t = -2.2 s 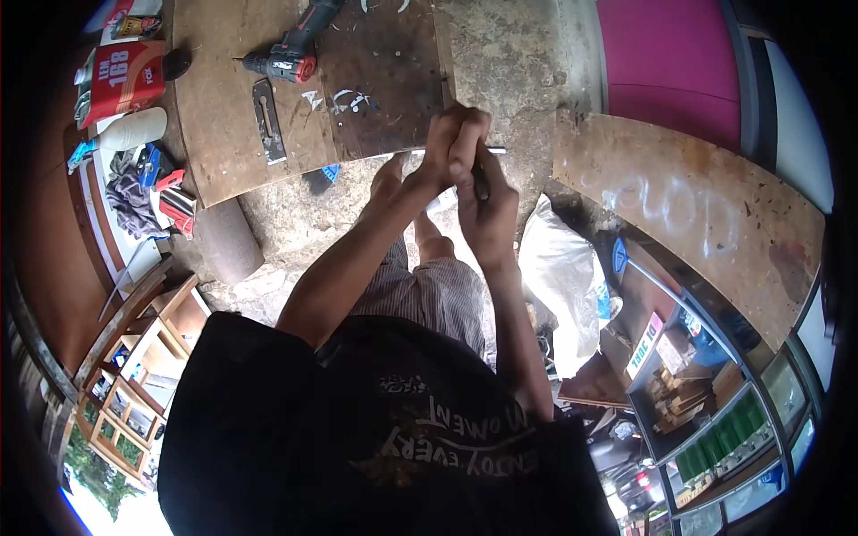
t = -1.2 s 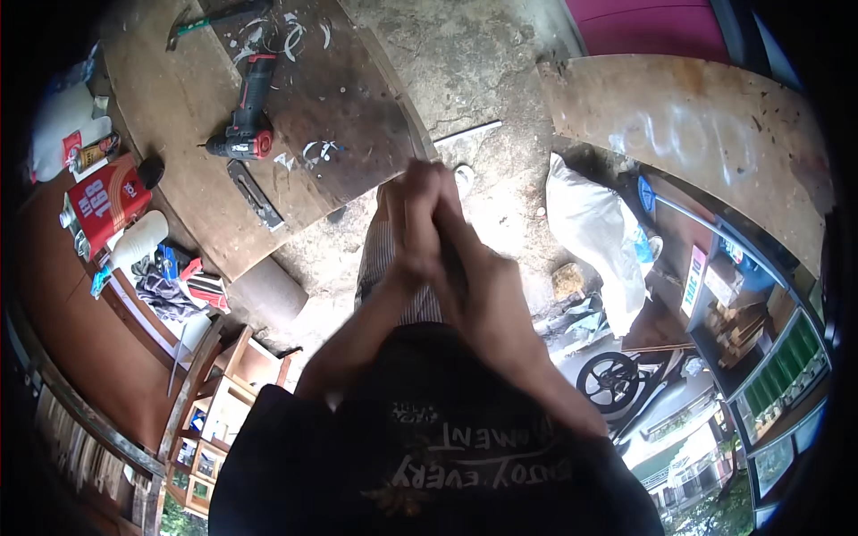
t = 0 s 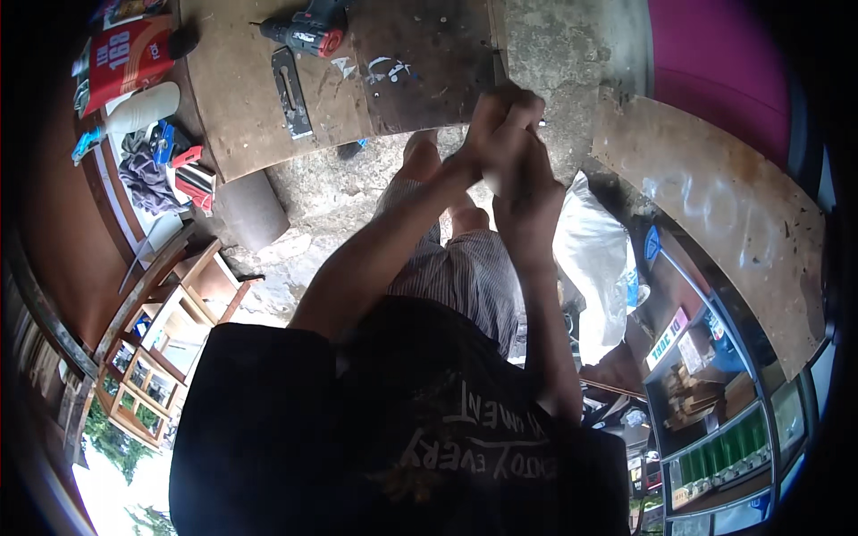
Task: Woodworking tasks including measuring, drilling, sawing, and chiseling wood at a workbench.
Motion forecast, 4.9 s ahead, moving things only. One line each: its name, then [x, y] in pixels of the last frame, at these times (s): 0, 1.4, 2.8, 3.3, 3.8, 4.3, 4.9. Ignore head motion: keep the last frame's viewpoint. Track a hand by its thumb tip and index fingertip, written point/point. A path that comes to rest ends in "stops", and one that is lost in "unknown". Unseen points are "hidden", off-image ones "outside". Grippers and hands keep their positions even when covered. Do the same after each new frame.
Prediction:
hand saw with dark handle: [509, 123] [528, 135] [503, 94] [506, 144] [504, 189] [513, 213] [514, 100]
left hand: [532, 118]/[518, 130] [550, 103]/[527, 130] [524, 16]/[498, 14] [515, 5]/[498, 2] [510, 7]/[497, 3] [513, 6]/[494, 5] outside
right hand: [501, 154]/[520, 133] [510, 152]/[533, 133] [495, 178]/[515, 146] [505, 271]/[539, 220] [497, 302]/[527, 264] [514, 313]/[536, 280] [512, 170]/[527, 148]

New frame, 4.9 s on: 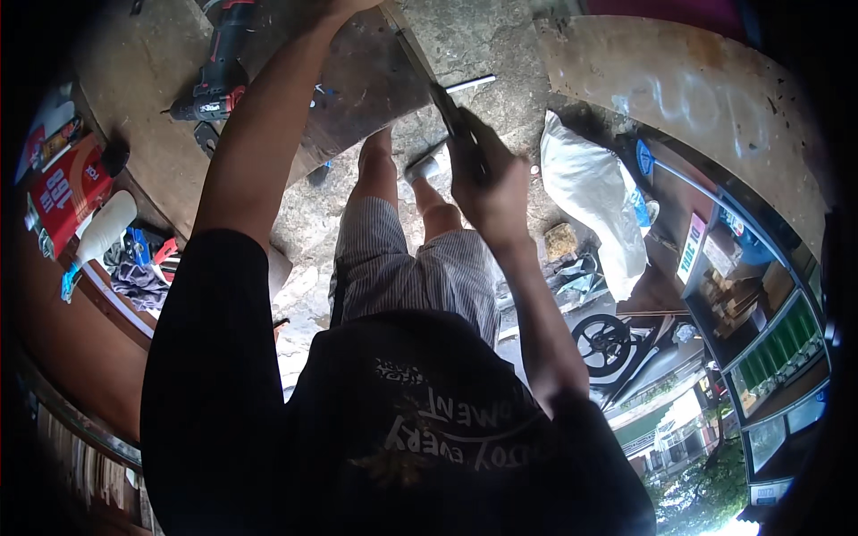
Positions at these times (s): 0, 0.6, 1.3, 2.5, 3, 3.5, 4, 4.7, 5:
hand saw with dark handle: [426, 72] [422, 101] [420, 99] [432, 125] [401, 56] [418, 73] [439, 130] [416, 89] [415, 80]
left hand: outside outside outside outside outside outside outside [373, 142]/[377, 126] [364, 133]/[375, 118]
right hand: [456, 145]/[463, 115] [455, 194]/[463, 157] [461, 186]/[470, 148] [463, 241]/[481, 190] [419, 118]/[429, 92] [441, 145]/[450, 118] [474, 220]/[482, 177] [415, 114]/[425, 76] [414, 109]/[424, 75]

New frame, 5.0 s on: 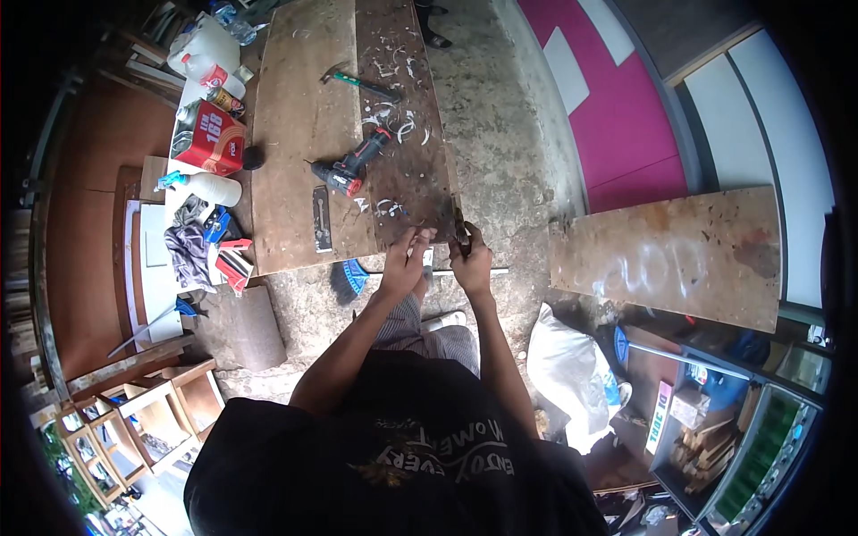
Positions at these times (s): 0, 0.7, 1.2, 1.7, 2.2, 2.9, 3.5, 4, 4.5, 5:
hand saw with dark handle: [459, 222] [462, 212] [470, 255] [471, 236] [464, 233] [471, 259] [470, 260] [465, 241] [472, 225] [475, 206]
left hand: [424, 233]/[431, 232] [471, 193]/[465, 222] [482, 259]/[481, 246] [484, 221]/[490, 248] [483, 220]/[482, 215] [496, 253]/[495, 262] [495, 246]/[495, 251] [475, 221]/[480, 246] [482, 207]/[487, 228] [478, 194]/[473, 207]
right hand: [452, 238]/[464, 222] [460, 224]/[469, 207] [467, 278]/[480, 255] [483, 268]/[487, 249] [475, 255]/[483, 241] [488, 305]/[500, 295] [491, 298]/[504, 286] [476, 266]/[488, 256] [477, 237]/[491, 231] [472, 222]/[486, 213]

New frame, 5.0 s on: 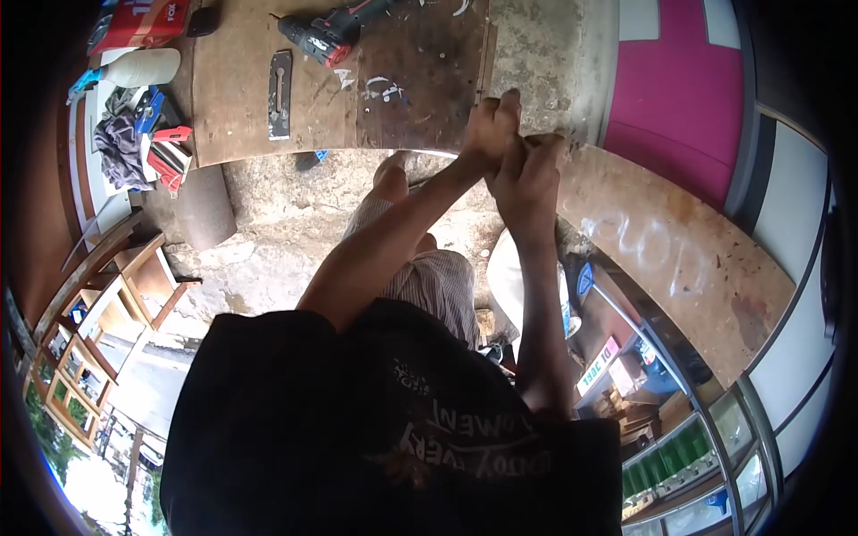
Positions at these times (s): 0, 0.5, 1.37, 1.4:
hand saw with dark handle: [504, 131] [491, 140] [533, 255] [541, 263]
left hand: [511, 112]/[497, 124] [517, 122]/[505, 133] [447, 174]/[443, 180] [461, 182]/[455, 186]
right hand: [498, 158]/[522, 153] [507, 153]/[525, 151] [570, 307]/[580, 301] [571, 313]/[582, 307]

